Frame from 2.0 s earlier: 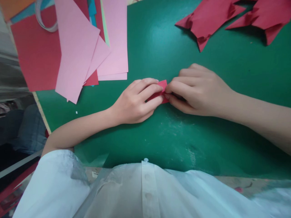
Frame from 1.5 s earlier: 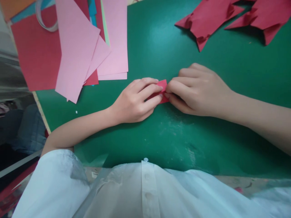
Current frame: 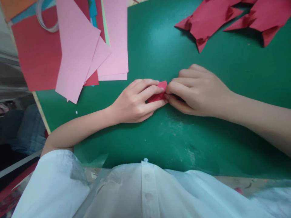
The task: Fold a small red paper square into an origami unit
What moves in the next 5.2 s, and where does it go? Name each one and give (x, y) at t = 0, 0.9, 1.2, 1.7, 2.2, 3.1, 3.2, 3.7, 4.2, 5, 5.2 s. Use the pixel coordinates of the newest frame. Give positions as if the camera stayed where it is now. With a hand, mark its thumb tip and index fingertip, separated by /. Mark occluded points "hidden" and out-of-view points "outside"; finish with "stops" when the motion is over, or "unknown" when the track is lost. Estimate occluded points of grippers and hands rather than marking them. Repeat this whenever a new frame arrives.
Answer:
left hand: (155, 107)/(165, 102) (154, 102)/(159, 99) (155, 102)/(159, 99) (155, 102)/(161, 98) (155, 102)/(162, 97) (155, 103)/(162, 99) stops
right hand: (164, 94)/(168, 94) (164, 92)/(168, 96) (167, 96)/(173, 99) (168, 96)/(174, 100) (167, 97)/(173, 99) (166, 96)/(169, 97) (166, 96)/(169, 96) (167, 96)/(174, 98) stops

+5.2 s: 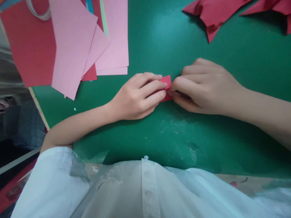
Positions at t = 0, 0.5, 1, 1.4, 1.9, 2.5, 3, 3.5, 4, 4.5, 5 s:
right hand: (172, 90)/(179, 92) (170, 91)/(177, 93) (170, 92)/(185, 96) (169, 93)/(177, 93) (171, 90)/(179, 91) (172, 97)/(179, 93) (172, 98)/(179, 94) (169, 104)/(178, 94) (170, 101)/(177, 89) (174, 98)/(186, 93) (175, 87)/(174, 88)

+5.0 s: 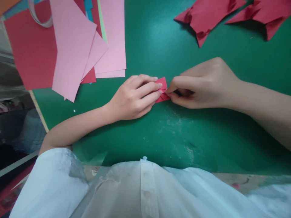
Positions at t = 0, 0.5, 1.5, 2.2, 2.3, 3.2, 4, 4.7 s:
right hand: (170, 88)/(170, 90) (171, 90)/(169, 92) (172, 91)/(171, 96) (173, 90)/(171, 95) (172, 91)/(172, 95) (174, 90)/(174, 93) stops

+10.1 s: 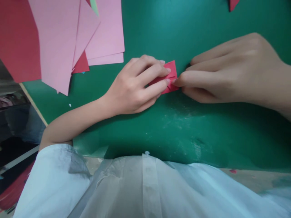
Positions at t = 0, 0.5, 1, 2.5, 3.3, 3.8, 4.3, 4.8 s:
left hand: (159, 89)/(168, 85) (162, 93)/(168, 89) (163, 95)/(173, 88) (166, 92)/(174, 88) (169, 89)/(172, 88) stops
right hand: (188, 75)/(196, 85) (185, 73)/(182, 79) (186, 73)/(180, 78) (186, 74)/(181, 78) (186, 71)/(190, 82) (184, 71)/(187, 83) (184, 72)/(189, 84) (187, 69)/(190, 81)

